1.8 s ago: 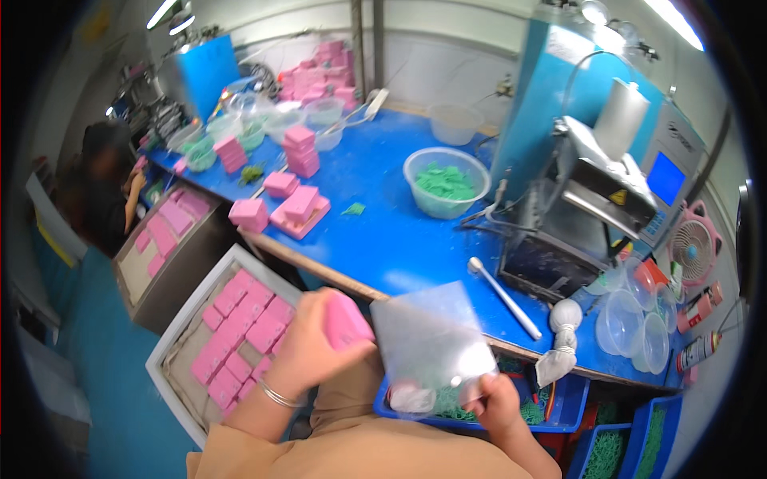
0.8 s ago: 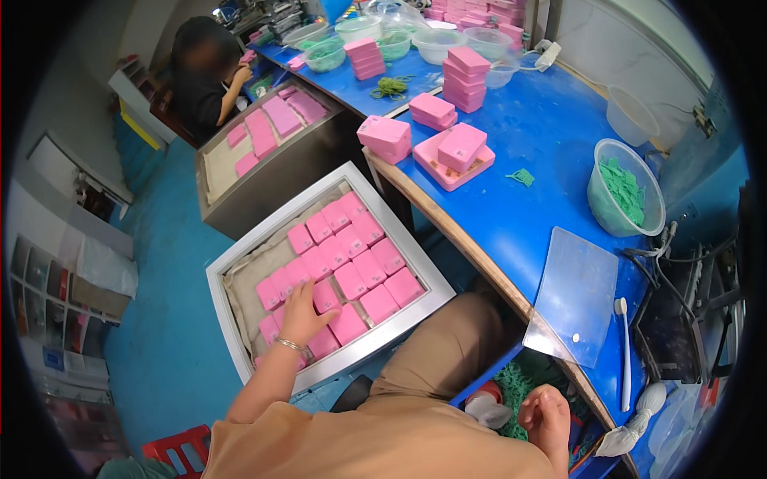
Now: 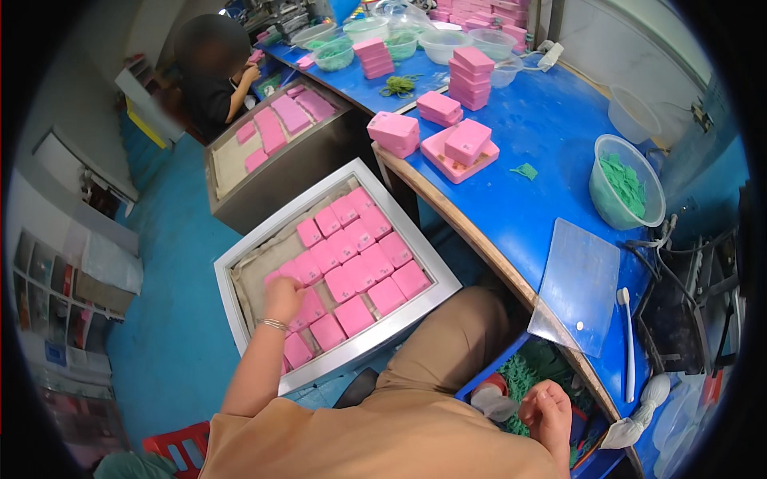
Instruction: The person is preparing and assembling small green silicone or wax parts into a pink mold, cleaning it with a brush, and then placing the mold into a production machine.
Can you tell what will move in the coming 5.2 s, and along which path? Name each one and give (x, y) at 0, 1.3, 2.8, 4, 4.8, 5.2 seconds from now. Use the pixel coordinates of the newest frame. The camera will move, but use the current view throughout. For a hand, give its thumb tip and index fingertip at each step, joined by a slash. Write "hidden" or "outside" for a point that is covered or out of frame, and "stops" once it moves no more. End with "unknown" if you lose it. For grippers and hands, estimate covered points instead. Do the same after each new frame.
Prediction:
pink silicone mold: (304, 307) (539, 419) (562, 438) (535, 400) (541, 392) (541, 390)
green wax piece: hidden hidden hidden (535, 410) (544, 398) (549, 392)
left hand: (307, 296)/(301, 287) (540, 454)/(552, 411) (548, 430)/(558, 377) (520, 325)/(543, 361) (540, 393)/(547, 364) (543, 380)/(540, 360)
right hand: (540, 390)/(530, 401) (534, 417)/(529, 404) (564, 427)/(555, 411) (536, 418)/(542, 402) (539, 390)/(545, 390) (554, 397)/(569, 371)

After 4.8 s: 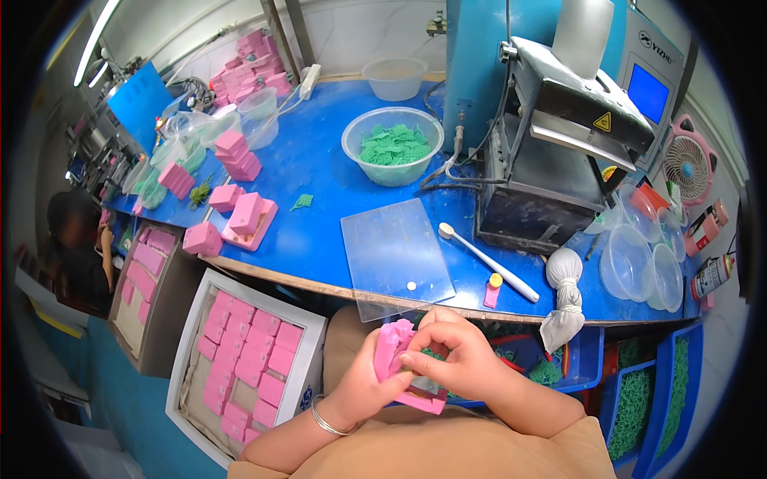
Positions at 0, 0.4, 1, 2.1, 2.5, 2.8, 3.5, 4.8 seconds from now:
pink silicone mold: (399, 362) (391, 362) (396, 367) (417, 239) stops
green wax piece: (403, 366) (402, 359) (398, 370) (468, 297) (437, 330) (447, 354) (443, 371) (444, 363)
left hand: (410, 361)/(407, 334) (401, 350)/(400, 335) (377, 341)/(407, 340) (404, 290)/(391, 255) (446, 349)/(443, 330) (447, 380)/(465, 379) (448, 378)/(453, 345) (440, 375)/(436, 355)
right hand: (403, 360)/(413, 356) (414, 358)/(406, 332) (413, 371)/(405, 363) (487, 311)/(466, 287) (454, 352)/(447, 315) (456, 347)/(443, 320) (452, 374)/(457, 365) (447, 377)/(451, 371)

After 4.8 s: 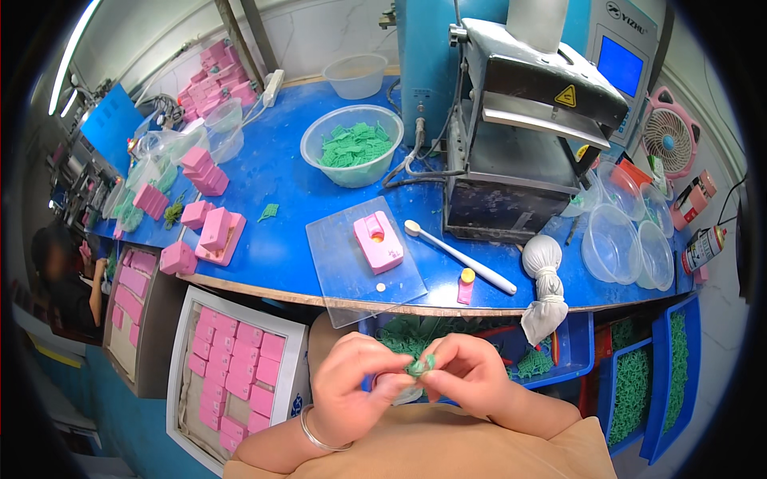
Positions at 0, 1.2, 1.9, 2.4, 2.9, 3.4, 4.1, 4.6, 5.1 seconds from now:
pink silicone mold: (378, 242) (390, 247) (425, 327) (399, 342) (414, 374) (429, 363) (431, 368) (438, 396) (442, 373)
pink and yellow mold insert: (465, 286) (465, 286) (465, 286) (465, 286) (465, 286) (465, 286) (437, 356) hidden hidden
green wax piece: (421, 365) (615, 255) stops
white cloth powder pouch: (545, 284) (545, 284) (545, 284) (550, 279) (439, 344) (544, 283) stops
left hand: (413, 380)/(406, 361) (399, 275)/(366, 220) (396, 313)/(408, 287) (363, 292)/(407, 314) (387, 301)/(438, 324) (437, 368)/(421, 336) (404, 366)/(415, 330) (437, 386)/(437, 357) (440, 374)/(434, 358)
right hand: (423, 381)/(426, 374) (477, 332)/(487, 317) (440, 367)/(453, 336) (543, 299)/(554, 270) (466, 365)/(450, 356) (492, 308)/(478, 282) (460, 360)/(454, 341) (422, 383)/(454, 357) (429, 354)/(447, 344)

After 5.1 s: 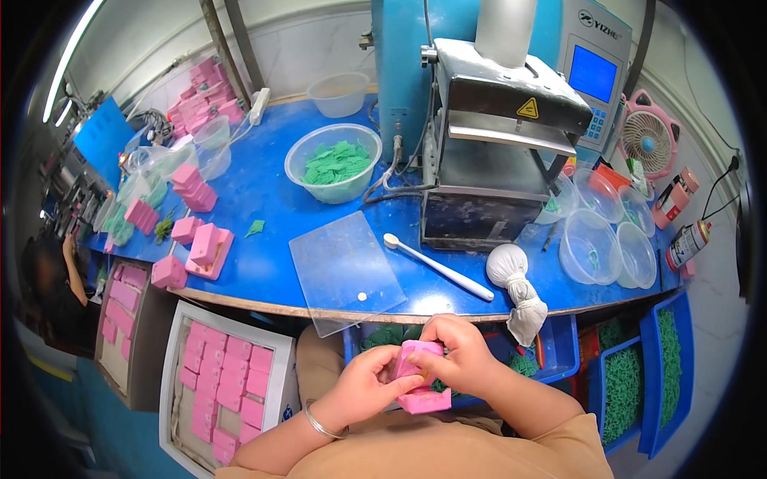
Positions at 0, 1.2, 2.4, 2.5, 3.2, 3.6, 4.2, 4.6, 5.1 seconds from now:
pink silicone mold: (421, 376) (399, 380) (398, 357) (398, 357) (398, 356) (403, 361) (371, 371) (310, 331) (318, 346)
left hand: (422, 379)/(416, 364) (393, 365)/(399, 349) (403, 372)/(402, 332) (403, 374)/(402, 333) (401, 370)/(399, 332) (403, 384)/(402, 339) (407, 413)/(377, 334) (341, 353)/(304, 308) (332, 366)/(324, 331)
right hand: (409, 360)/(427, 350) (403, 394)/(404, 370) (409, 373)/(422, 354) (409, 372)/(422, 354) (406, 370)/(403, 335) (411, 373)/(422, 337) (491, 266)/(458, 272) (408, 372)/(412, 375) (414, 325)/(385, 333)

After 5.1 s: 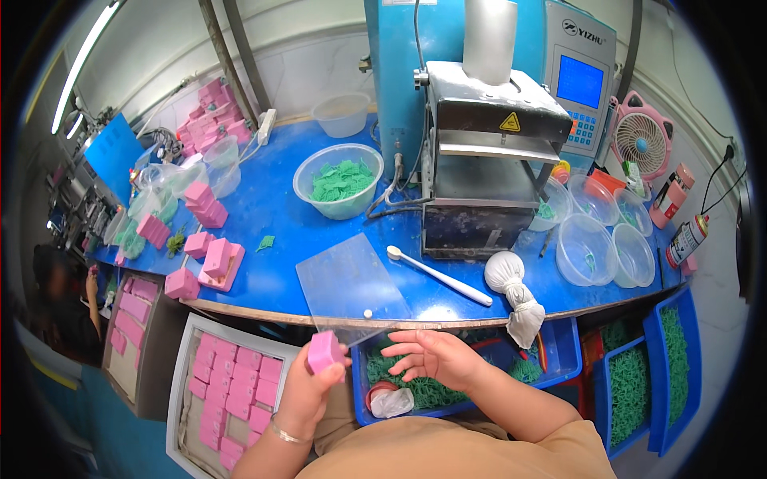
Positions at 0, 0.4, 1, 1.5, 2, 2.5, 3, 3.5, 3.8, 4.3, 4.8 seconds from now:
clear plastic plate: (352, 289) (352, 328) (377, 359) (406, 342) (494, 246) (491, 191) (513, 194) (512, 179) (488, 185) stops
pink silicone mold: (325, 352) (319, 412) (368, 352) (407, 291) (502, 181) (487, 145) hidden hidden hidden hidden hidden
pink silicone mold: (231, 449) (231, 449) (231, 449) (231, 449) (231, 449) (231, 449) (231, 449) (234, 452) (233, 444) (368, 382) (355, 392)
left hand: (338, 370)/(331, 339) (340, 448)/(325, 388) (370, 385)/(359, 359) (332, 332)/(307, 294) (356, 340)/(330, 303) (351, 344)/(330, 308) (269, 365)/(260, 350) (234, 451)/(225, 446) (243, 445)/(225, 434) (376, 389)/(362, 362) (373, 390)/(364, 378)
right hand: (417, 331)/(390, 340) (398, 361)/(369, 344) (403, 413)/(374, 386) (459, 404)/(418, 364) (572, 290)/(516, 247) (562, 210)/(536, 211) (573, 207)/(551, 209) (567, 198)/(550, 201) (543, 244)/(534, 263) (369, 402)/(367, 360) (373, 380)/(384, 397)

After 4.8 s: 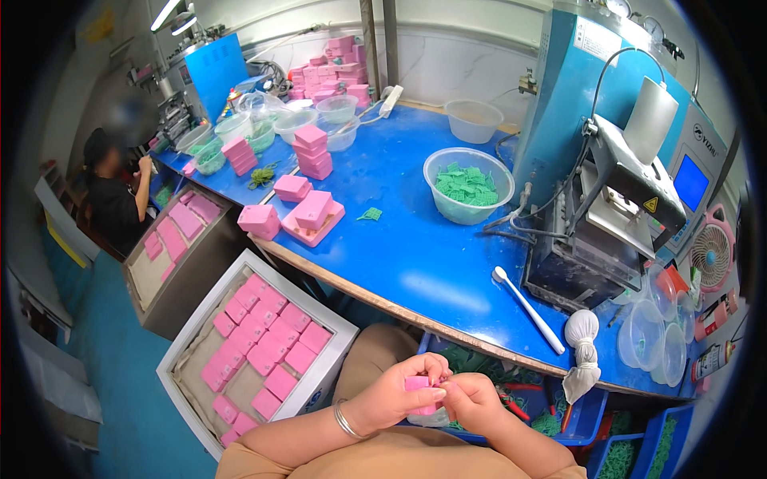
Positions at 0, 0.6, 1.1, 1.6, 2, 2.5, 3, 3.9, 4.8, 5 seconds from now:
pink silicone mold: (419, 394) (415, 367) (451, 385) (453, 400) (420, 369) (427, 383) (436, 380) (441, 376) (444, 376) (448, 370)
green wax piece: hidden hidden hidden hidden (417, 346) (434, 389) (435, 377) (436, 380) (447, 386) (461, 382)
left hand: (441, 399)/(433, 384) (392, 351)/(404, 343) (454, 415)/(460, 361) (446, 420)/(465, 407) (392, 316)/(428, 340) (397, 332)/(439, 361) (403, 329)/(453, 355) (431, 355)/(445, 353) (436, 359)/(444, 354) (442, 356)/(443, 344)
right hand: (439, 388)/(438, 407) (526, 336)/(499, 350) (455, 384)/(453, 374) (469, 392)/(473, 381) (436, 419)/(437, 404) (437, 408)/(441, 388) (461, 366)/(458, 369) (448, 383)/(445, 372) (458, 386)/(458, 376) (468, 377)/(472, 367)

